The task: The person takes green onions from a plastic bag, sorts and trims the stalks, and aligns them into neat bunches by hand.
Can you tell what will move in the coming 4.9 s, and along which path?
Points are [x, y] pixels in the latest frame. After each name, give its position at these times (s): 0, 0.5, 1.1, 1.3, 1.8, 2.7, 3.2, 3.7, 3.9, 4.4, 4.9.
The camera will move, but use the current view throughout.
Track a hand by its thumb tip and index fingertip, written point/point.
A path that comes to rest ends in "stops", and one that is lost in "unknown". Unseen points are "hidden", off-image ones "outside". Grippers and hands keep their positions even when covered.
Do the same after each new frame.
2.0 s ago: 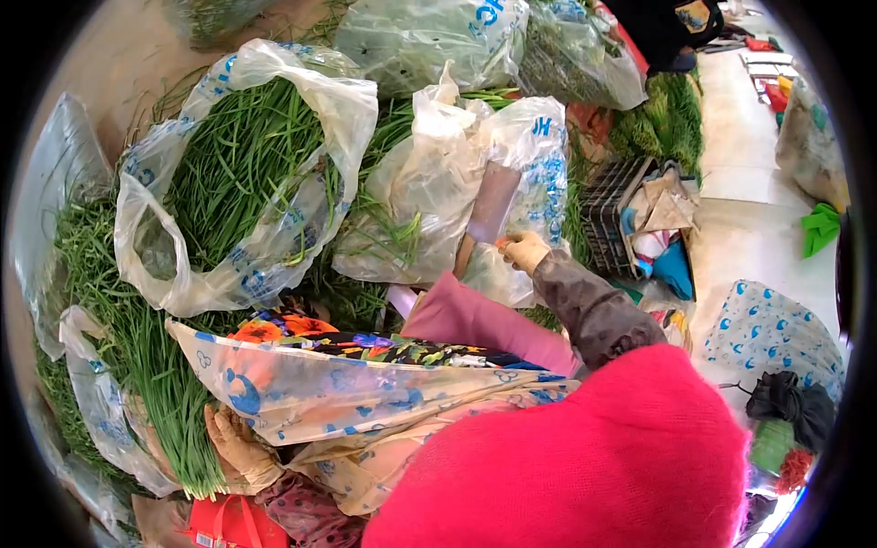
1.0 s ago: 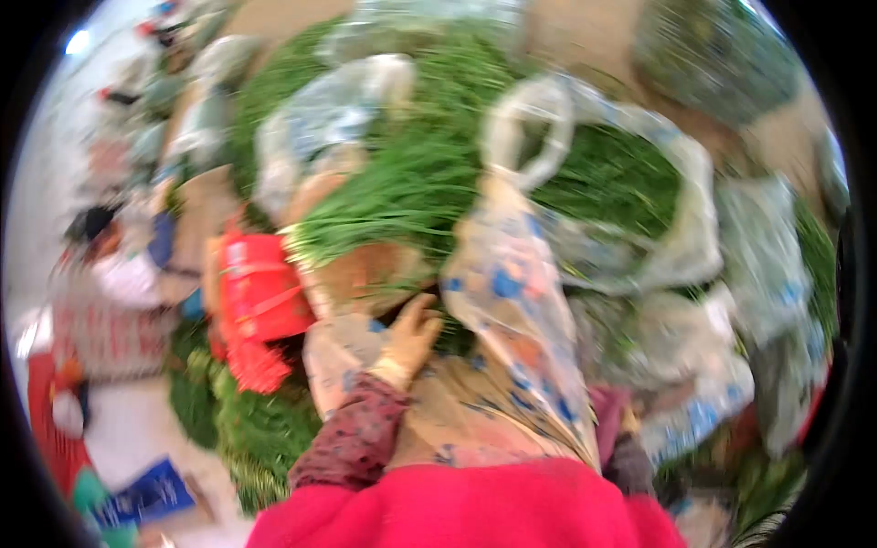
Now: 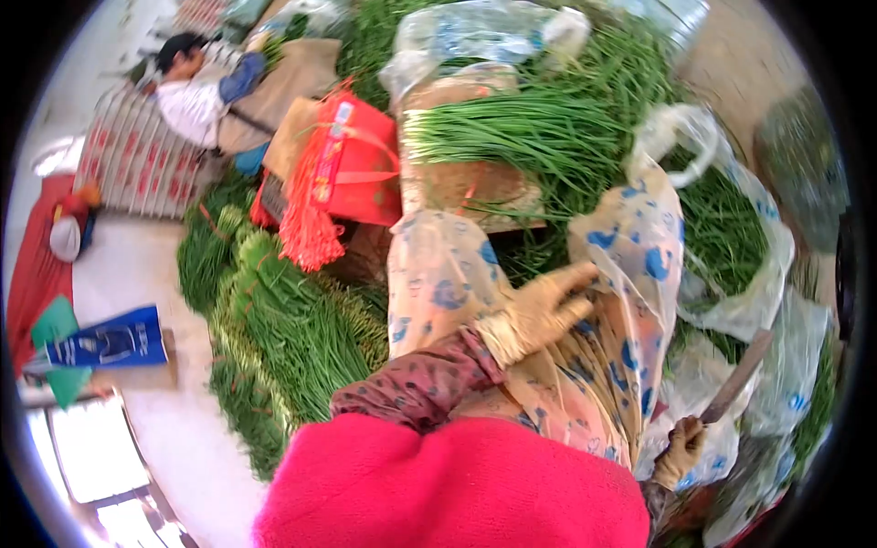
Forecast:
metal cleaver: [737, 375] [417, 241] [381, 272] hidden hidden hidden hidden hidden hidden hidden hidden
left hand: [607, 326]/[611, 286] [492, 332]/[523, 278] [381, 286]/[395, 286] [381, 277]/[397, 271] [410, 250]/[421, 249] [468, 173]/[472, 98] [455, 164]/[462, 97] [460, 162]/[466, 97] [454, 162]/[462, 99] stops
right hand: [684, 425]/[695, 418] [524, 349]/[511, 304] [521, 336]/[508, 304] [532, 349]/[528, 320] [600, 312]/[595, 282] [680, 297]/[682, 281] [691, 269]/[689, 262] [756, 261]/[752, 234] [766, 271]/[763, 249] [765, 283]/[761, 266] [763, 283]/[765, 271]

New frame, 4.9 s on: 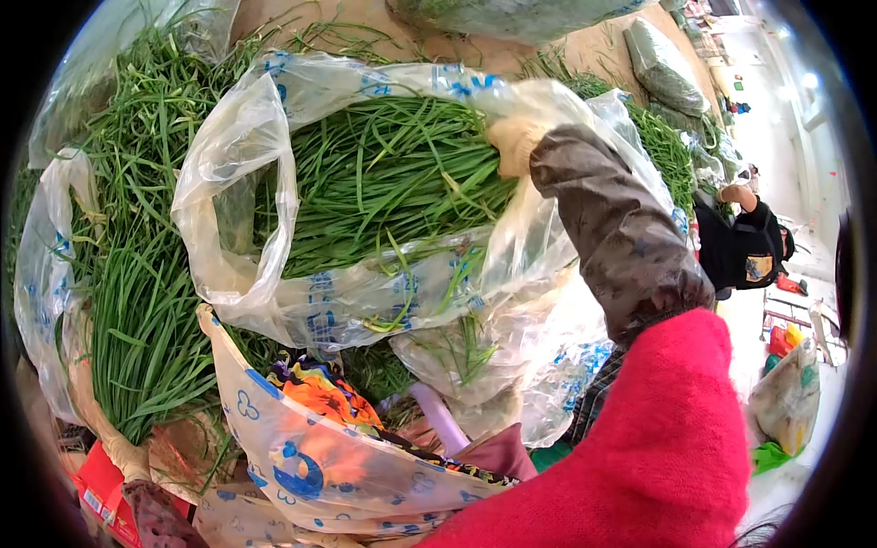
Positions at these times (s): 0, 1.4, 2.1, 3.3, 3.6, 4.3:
bunch of green onions: [432, 162] [439, 171] [448, 181] [658, 211] [630, 409] outside
left hand: [141, 433]/[89, 398] [460, 179]/[446, 152] [441, 166]/[453, 154] [481, 460]/[469, 392] [526, 523]/[504, 412] outside
right hand: [509, 172]/[500, 151] [515, 155]/[552, 93] [431, 194]/[475, 129] [674, 200]/[728, 154] [596, 437]/[643, 404] outside

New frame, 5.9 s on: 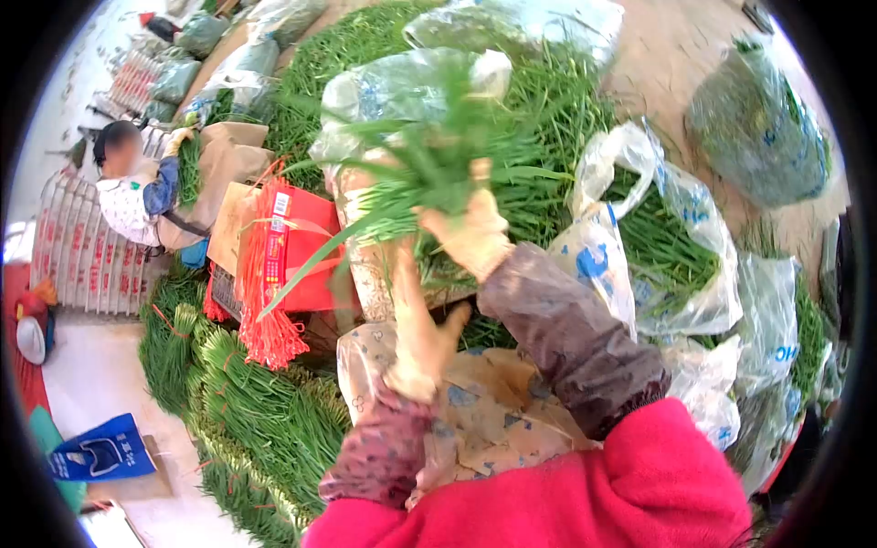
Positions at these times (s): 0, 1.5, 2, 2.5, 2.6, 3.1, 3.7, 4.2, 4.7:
bunch of green onions: [445, 171] [410, 397] [431, 436] [395, 401] [403, 402] [409, 421] [410, 426] [402, 434] [409, 436]
left hand: [467, 306]/[418, 254] [420, 444]/[441, 408] [438, 481]/[445, 435] [409, 447]/[386, 397] [411, 443]/[388, 389] [401, 446]/[402, 396] [388, 444]/[413, 404] [395, 439]/[425, 403] [395, 442]/[432, 411]
right hand: [419, 211]/[424, 182] [459, 349]/[459, 277] [526, 293]/[528, 290] [454, 339]/[448, 307] [446, 346]/[435, 321] [528, 301]/[527, 294] [508, 338]/[516, 332] [453, 391]/[435, 379] [511, 276]/[510, 273]

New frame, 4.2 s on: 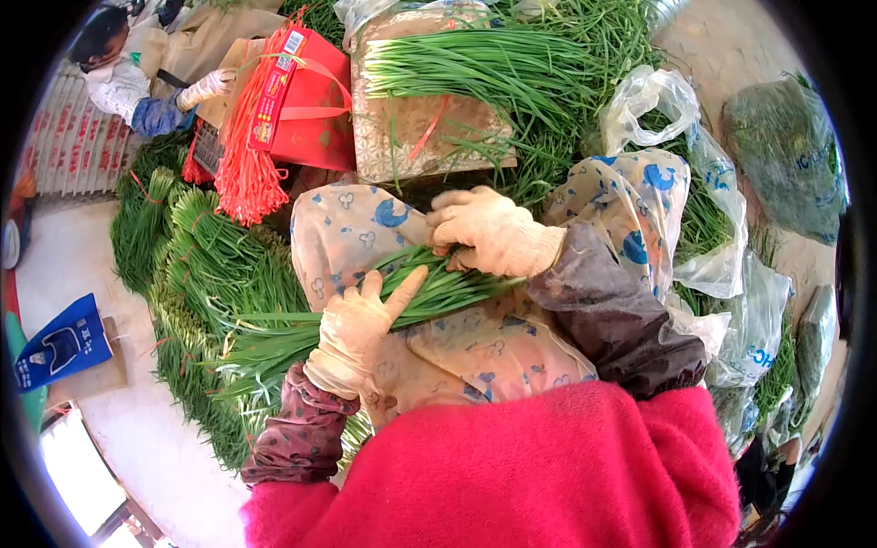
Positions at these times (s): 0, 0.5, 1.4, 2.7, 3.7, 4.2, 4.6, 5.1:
bunch of green onions: [384, 301] [391, 306] [372, 309] [385, 299] [340, 316] [352, 305] [384, 268] [391, 252]
left hand: [373, 308]/[419, 265] [372, 313]/[425, 278] [359, 322]/[395, 280] [357, 316]/[396, 288] [367, 313]/[393, 283] [355, 305]/[385, 268] [364, 300]/[368, 249] [394, 280]/[395, 216]
right hand: [454, 257]/[437, 238] [540, 152]/[538, 150] [424, 267]/[435, 247] [537, 209]/[548, 193] [493, 200]/[491, 201] [480, 201]/[480, 197] [477, 269]/[448, 255] [500, 262]/[460, 126]

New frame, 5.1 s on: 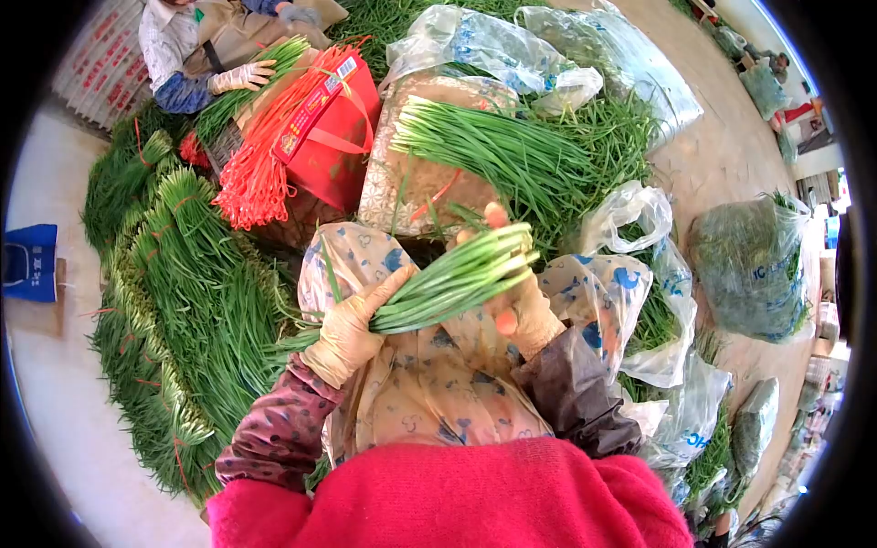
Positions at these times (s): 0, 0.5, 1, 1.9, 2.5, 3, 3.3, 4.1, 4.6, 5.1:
bunch of green onions: [404, 301] [439, 241] [426, 241] [429, 179] [442, 193] [452, 207] [427, 226] [450, 266] [447, 291] [433, 298]
left hand: [387, 326]/[411, 270] [462, 384]/[507, 348] [475, 290]/[510, 233] [472, 303]/[468, 266] [476, 308]/[476, 280] [457, 326]/[463, 303] [415, 366]/[427, 331] [395, 386]/[413, 352] [379, 401]/[405, 351] [340, 408]/[368, 375]
right hand: [514, 330]/[497, 210] [567, 186]/[584, 164] [495, 332]/[529, 326] [451, 233]/[462, 154] [480, 196]/[487, 159] [523, 178]/[520, 180] [521, 182]/[516, 168] [573, 190]/[593, 124] [514, 203]/[502, 188] [602, 162]/[594, 147]

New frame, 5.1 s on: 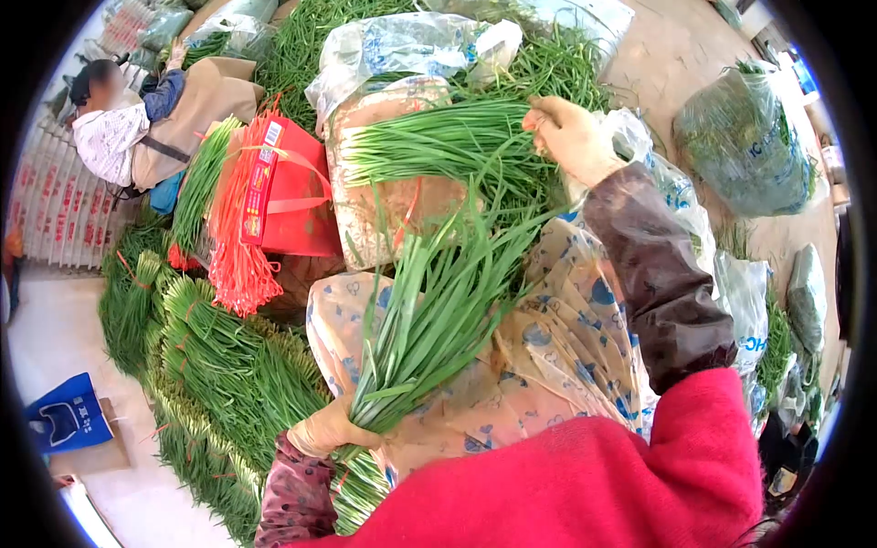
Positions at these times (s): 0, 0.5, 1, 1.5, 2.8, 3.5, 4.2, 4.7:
bunch of green onions: [432, 318] [418, 355] [381, 341] [362, 348] [394, 327] [370, 351] stops
left hand: [382, 448]/[399, 408] [377, 449]/[389, 411] [357, 458]/[368, 425] [344, 466]/[355, 444] [307, 409]/[321, 359] [287, 439]/[296, 397] stops
right hand: [540, 118]/[527, 105] [454, 300]/[443, 282] [511, 194]/[506, 190] [411, 244]/[400, 235] [518, 224]/[518, 208] [509, 268]/[504, 262] [475, 297]/[476, 287] [467, 313]/[462, 312]

